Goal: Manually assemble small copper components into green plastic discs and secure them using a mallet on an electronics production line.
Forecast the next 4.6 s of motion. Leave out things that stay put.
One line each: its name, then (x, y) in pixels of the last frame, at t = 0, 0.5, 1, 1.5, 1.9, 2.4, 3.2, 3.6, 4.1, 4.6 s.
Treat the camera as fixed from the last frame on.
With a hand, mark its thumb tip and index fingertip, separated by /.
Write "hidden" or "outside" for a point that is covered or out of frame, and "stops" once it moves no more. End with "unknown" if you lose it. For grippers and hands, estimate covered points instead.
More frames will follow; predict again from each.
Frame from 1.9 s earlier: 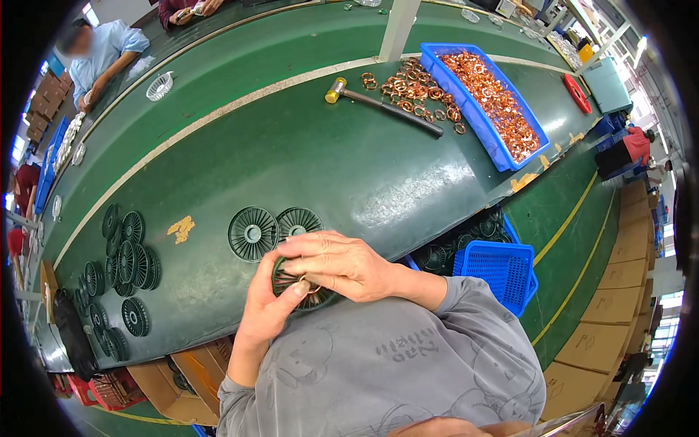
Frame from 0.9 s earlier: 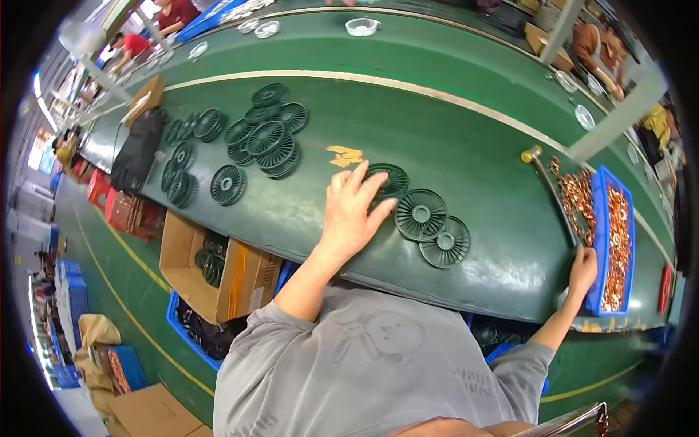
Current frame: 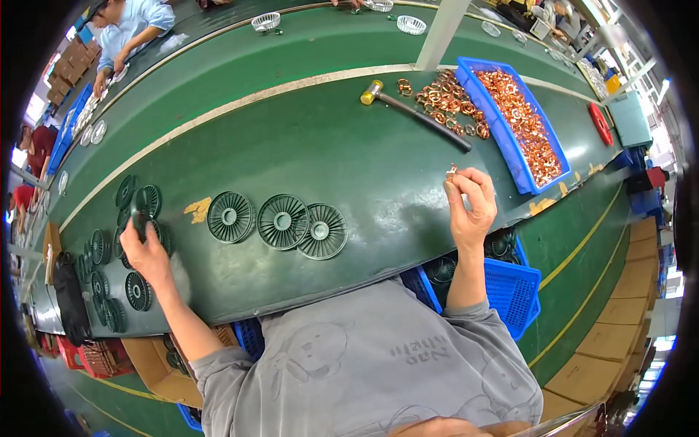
green spoked plastic disc: (140, 214) (316, 232) (332, 263) (355, 285) (376, 297) (352, 308) (335, 295) (306, 310) (255, 308) (248, 263)
small copper ring: (451, 172) (366, 247) (339, 262) (364, 273) (393, 290) (375, 294) (340, 297) (322, 298) (269, 303) (266, 260)
left hand: (147, 222)/(132, 214) (293, 233)/(298, 224) (324, 273)/(317, 248) (360, 292)/(337, 269) (392, 304)/(375, 273) (368, 322)/(348, 290) (354, 308)/(332, 273) (320, 318)/(295, 282) (262, 320)/(261, 274) (244, 266)/(247, 241)
right hand: (449, 182)/(454, 176) (366, 255)/(376, 252) (340, 269)/(347, 266) (363, 283)/(368, 280) (398, 292)/(388, 285) (380, 299)/(376, 291) (358, 294)/(361, 286) (325, 303)/(327, 302) (282, 314)/(258, 297) (273, 271)/(270, 263)

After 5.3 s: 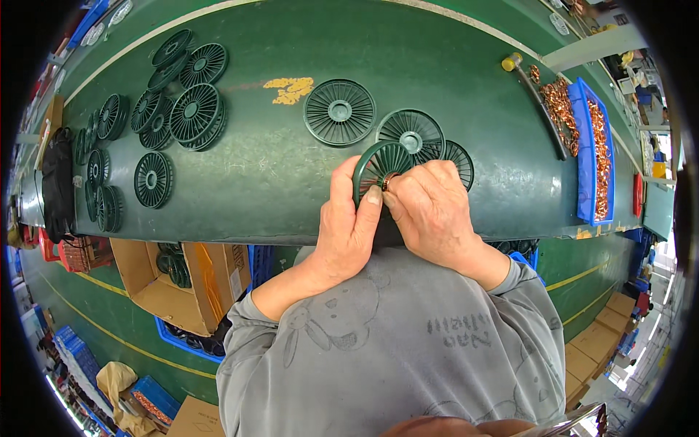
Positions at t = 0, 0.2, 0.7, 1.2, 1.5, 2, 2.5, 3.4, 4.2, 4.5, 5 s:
green spoked plastic disc: (383, 178) (392, 177) (425, 229) (466, 223) (489, 209) (482, 194) (500, 155) stops
green spoked plastic disc: (193, 111) (193, 111) (193, 111) (193, 111) (193, 111) (193, 111) (193, 111) (204, 108) (428, 149) (430, 168) (314, 131)
small copper ring: (387, 184) (399, 183) (422, 234) (467, 222) (489, 216) hidden hidden hidden hidden hidden hidden
small copper ring: hidden hidden hidden hidden hidden hidden (569, 143) (498, 145) (435, 156) (438, 171) (329, 129)
left hand: (372, 189)/(363, 155) (381, 193)/(370, 154) (422, 232)/(413, 191) (457, 210)/(449, 189) (469, 217)/(474, 180) (459, 214)/(490, 209) (415, 105)/(422, 76) (213, 114)/(175, 88) (418, 165)/(416, 142) (417, 177)/(422, 136) (322, 140)/(296, 103)
right hand: (389, 196)/(396, 191) (393, 201)/(402, 189) (415, 251)/(428, 225) (454, 238)/(468, 221) (483, 212)/(497, 177) (564, 142)/(567, 149) (570, 144)/(571, 146) (490, 157)/(500, 150) (431, 166)/(444, 164) (434, 185)/(452, 156) (554, 135)/(561, 125)

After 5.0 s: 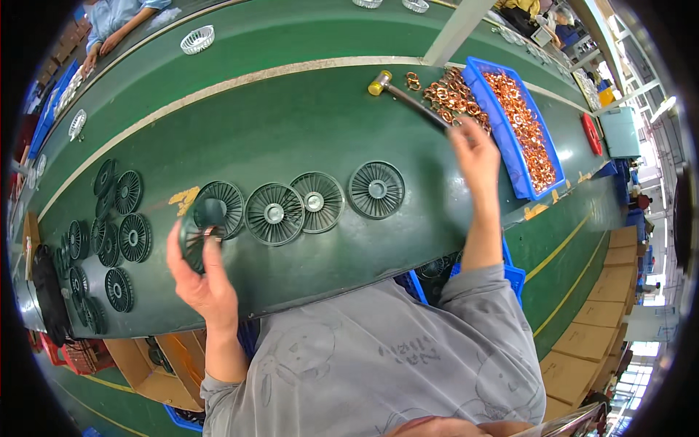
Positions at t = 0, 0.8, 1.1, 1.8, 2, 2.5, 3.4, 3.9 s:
green spoked plastic disc: (134, 237) (134, 232) (123, 249) (304, 216) (303, 219) (331, 287) (163, 238) (162, 243)
small copper ring: hidden hidden (457, 131) (317, 219) (315, 222) hidden hidden hidden
left hand: (207, 242)/(180, 221) (154, 236)/(132, 223) (122, 250)/(116, 244) (286, 223)/(284, 198) (300, 231)/(288, 201) (330, 298)/(327, 249) (190, 246)/(168, 230) (130, 278)/(116, 274)
right hand: (453, 133)/(459, 118) (487, 140)/(494, 147) (460, 141)/(463, 137) (320, 231)/(322, 225) (321, 242)/(319, 231) (345, 314)/(325, 286) (470, 118)/(472, 124) (434, 127)/(440, 136)

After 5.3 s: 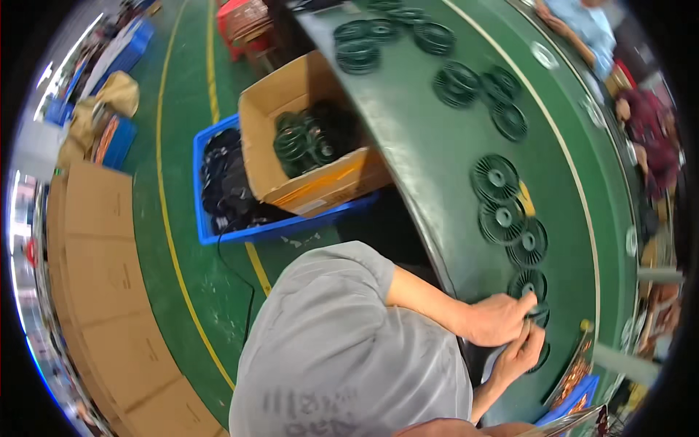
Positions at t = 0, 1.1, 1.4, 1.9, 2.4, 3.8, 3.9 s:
green spoked plastic disc: (526, 322) (524, 334) (509, 324) (515, 362) (518, 372) (526, 376) (526, 376)
small copper ring: hidden (522, 343) (500, 328) (503, 360) hidden hidden hidden
left hand: (521, 322)/(521, 301) (517, 344)/(534, 323) (498, 330)/(516, 311) (493, 354)/(518, 352) (498, 385)/(509, 386) (513, 134)/(511, 113) (523, 142)/(521, 125)
right hand: (525, 324)/(524, 325) (526, 345)/(545, 328) (505, 335)/(524, 322) (530, 364)/(539, 359) (557, 384)/(550, 388) (548, 371)/(552, 374) (547, 370)/(552, 373)

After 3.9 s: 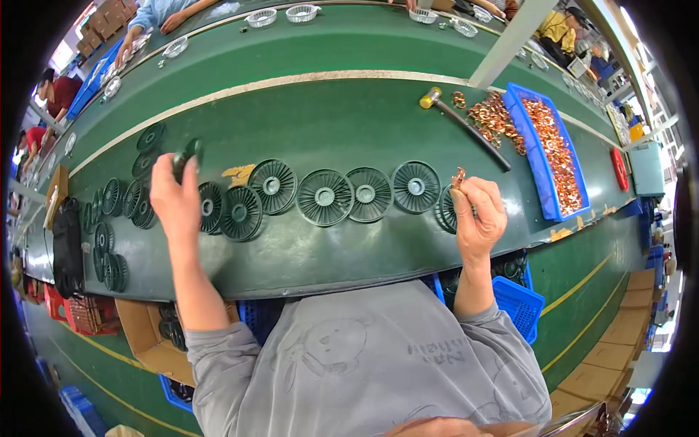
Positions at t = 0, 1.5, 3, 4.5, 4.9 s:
yellow-headed mallet: (464, 125) (464, 125) (509, 191) (516, 220) (486, 207)
green spoked plastic disc: (188, 160) (364, 281) (171, 220) stops
small copper ring: (459, 178) (371, 284) hidden hidden hidden
left hand: (190, 160)/(176, 157) (365, 278)/(371, 245) (365, 227)/(373, 199) (419, 219)/(432, 153) (424, 219)/(423, 146)
right hand: (453, 189)/(460, 184) (379, 294)/(371, 265) (517, 235)/(506, 226) (519, 277)/(522, 251) (495, 263)/(496, 238)

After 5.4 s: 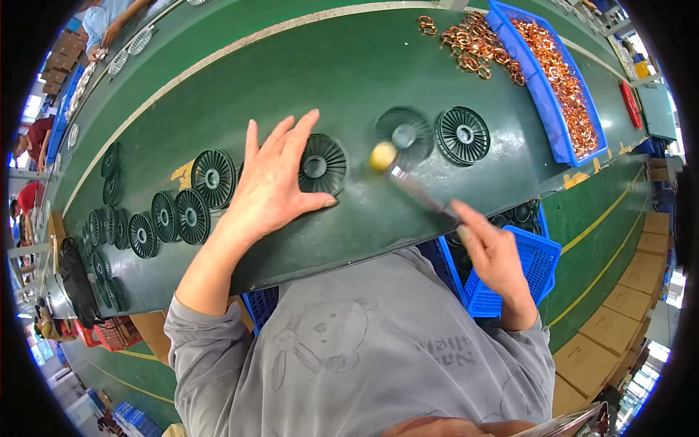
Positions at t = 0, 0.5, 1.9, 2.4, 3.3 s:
yellow-headed mallet: (418, 191) (409, 173) (340, 203) (325, 187) (281, 254)
green spoked plastic disc: (242, 175) (242, 175) (305, 191) (312, 137) (312, 137)
green spoked plastic disc: (316, 167) (341, 167) (365, 138) stops
green spoked plastic disc: (213, 179) (213, 179) (213, 179) (255, 191) (270, 194)
green spoked plastic disc: (404, 135) (418, 100) stops
left hand: (324, 198)/(314, 113) (355, 198)/(322, 103) (304, 219)/(253, 145) (272, 209)/(216, 146) (245, 250)/(195, 209)
right hand: (466, 231)/(458, 204) (464, 229)/(462, 193) (424, 226)/(409, 200) (411, 221)/(402, 194) (370, 248)/(354, 228)

